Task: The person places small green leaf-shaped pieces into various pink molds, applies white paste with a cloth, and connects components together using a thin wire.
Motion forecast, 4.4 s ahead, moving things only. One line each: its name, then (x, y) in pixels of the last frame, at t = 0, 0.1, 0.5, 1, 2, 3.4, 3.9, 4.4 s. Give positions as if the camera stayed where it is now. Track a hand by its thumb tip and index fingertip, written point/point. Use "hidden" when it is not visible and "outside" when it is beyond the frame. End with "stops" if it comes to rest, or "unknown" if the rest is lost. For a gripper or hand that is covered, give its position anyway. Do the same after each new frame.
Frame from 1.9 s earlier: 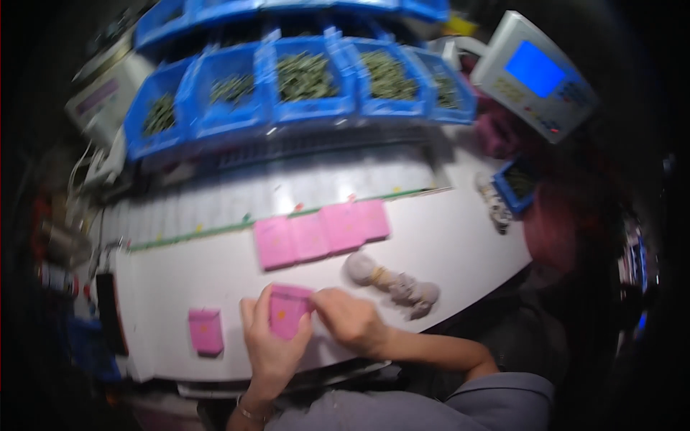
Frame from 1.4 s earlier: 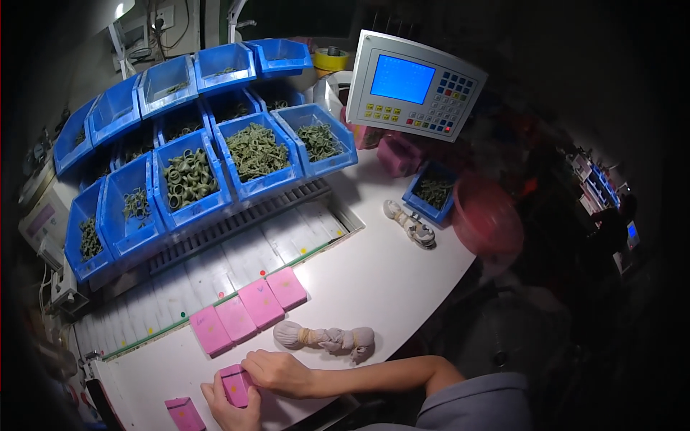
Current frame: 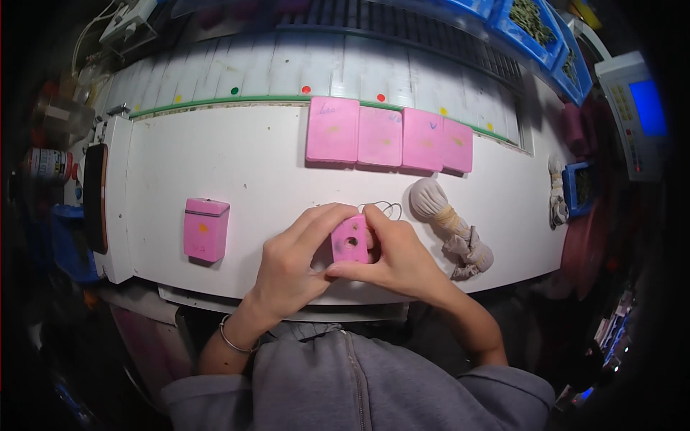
pink rubber mold: (350, 240) (351, 242) (355, 239) (335, 240) (304, 197) stops
green wax ring: hidden hidden (354, 237) (345, 236) (355, 244) (368, 258) (387, 291) (384, 275)
large yellow and pink mold insert: hidden hidden hidden (343, 228) (348, 241) (371, 261) (363, 298) (325, 293)
small yellow and pink mold insert: hidden hidden hidden (345, 249) (370, 249) (348, 270) (383, 240) (383, 240)
small green wax stem: hidden hidden hidden hidden hidden hidden (403, 294) (419, 262)
left hand: (349, 259)/(349, 205) (347, 261)/(351, 208) (352, 259)/(348, 207) (338, 262)/(325, 205) (333, 261)/(346, 217) (347, 275)/(354, 253) (356, 302)/(365, 283) (317, 291)/(312, 269)
right hand: (334, 270)/(361, 235) (338, 272)/(361, 235) (365, 266)/(373, 240) (363, 259)/(354, 204) (349, 263)/(369, 238) (356, 267)/(354, 255) (368, 300)/(380, 282) (412, 265)/(379, 260)

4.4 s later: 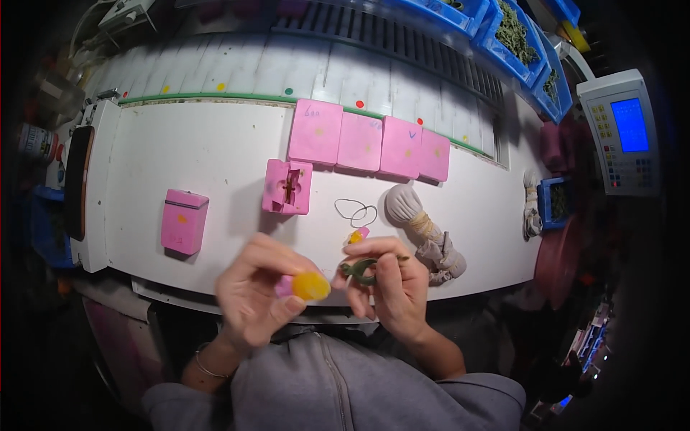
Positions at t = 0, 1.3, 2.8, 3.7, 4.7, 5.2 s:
green wax ring: (362, 272) (335, 279) (380, 103) hidden hidden hidden
large yellow and pink mold insert: (304, 286) (309, 283) (301, 259) (295, 259) (321, 262) (332, 258)
small yellow and pink mold insert: (358, 236) (358, 236) (358, 236) (358, 236) (348, 261) (349, 254)
small green wax stem: (397, 260) (353, 287) (330, 287) stops
left hand: (295, 284)/(292, 260) (341, 295)/(342, 261) (319, 258)/(314, 242) (313, 256)/(308, 245) (325, 273)/(321, 250) (337, 267)/(333, 239)
right hand: (390, 262)/(357, 257) (366, 282)/(361, 311) (400, 106)/(387, 103) (522, 16)/outside (354, 266)/(354, 253) (341, 285)/(356, 232)

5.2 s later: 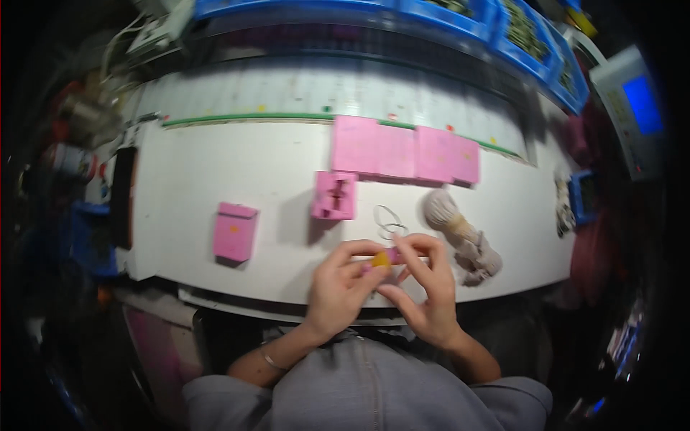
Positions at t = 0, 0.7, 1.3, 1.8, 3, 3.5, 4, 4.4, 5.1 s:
pink rubber mold: (334, 195) (334, 195) (354, 195) (358, 216) (348, 222) (346, 220) (339, 220) (340, 224) (349, 220)
large yellow and pink mold insert: (376, 262) (460, 209) hidden hidden hidden (393, 239) hidden hidden (398, 242)
small yellow and pink mold insert: (392, 255) (464, 199) hidden hidden hidden (407, 232) hidden hidden (406, 231)
white cloth powder pouch: (460, 234) (460, 234) (460, 234) (460, 234) (460, 234) (440, 216) (394, 227) (390, 212) (470, 228)
left hand: (382, 269)/(377, 243) (374, 252)/(381, 240) (363, 181)/(343, 154) (367, 206)/(340, 168) (363, 259)/(342, 214) (363, 262)/(326, 191) (362, 260)/(332, 186) (365, 254)/(332, 180) (365, 245)/(356, 199)
right hand: (385, 286)/(398, 236) (456, 222)/(471, 197) (440, 219)/(446, 195) (386, 187)/(383, 189) (355, 176)/(358, 192) (446, 246)/(438, 205) (383, 253)/(355, 221) (388, 235)/(356, 201) (384, 250)/(409, 221)

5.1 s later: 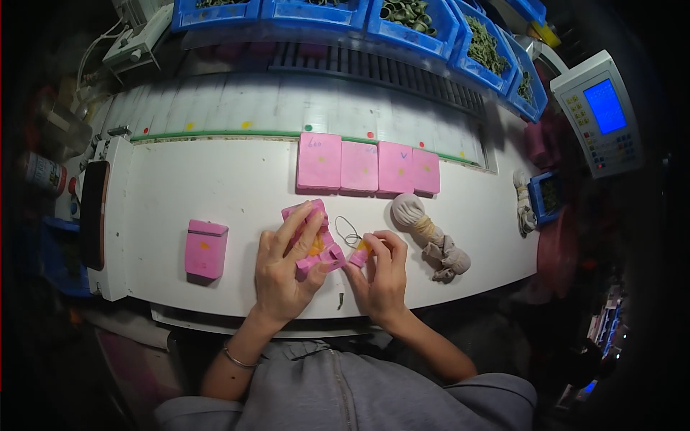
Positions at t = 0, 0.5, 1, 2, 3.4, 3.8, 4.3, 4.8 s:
pink rubber mold: (313, 237) (316, 249) (310, 260) (316, 249) (326, 269) (326, 269) (326, 269) (319, 272)
black rubber bands: (348, 232) (348, 232) (348, 232) (348, 232) (342, 228) (341, 238) (365, 238) (353, 267)
large yellow and pink mold insert: (360, 254) (364, 244) (333, 259) hidden hidden hidden hidden hidden
small yellow and pink mold insert: (368, 244) (374, 231) (336, 238) hidden hidden hidden hidden hidden
left hand: (329, 260)/(317, 216) (332, 261)/(325, 231) (311, 279)/(310, 236) (321, 258)/(308, 219) (321, 261)/(306, 225) (337, 250)/(335, 244) (354, 293)/(340, 258) (331, 282)/(309, 219)
right hand: (347, 263)/(370, 234) (354, 258)/(382, 216) (332, 278)/(366, 204) (322, 268)/(329, 220) (354, 230)/(360, 228) (355, 244)/(360, 226) (355, 252)/(372, 244) (349, 284)/(344, 247)

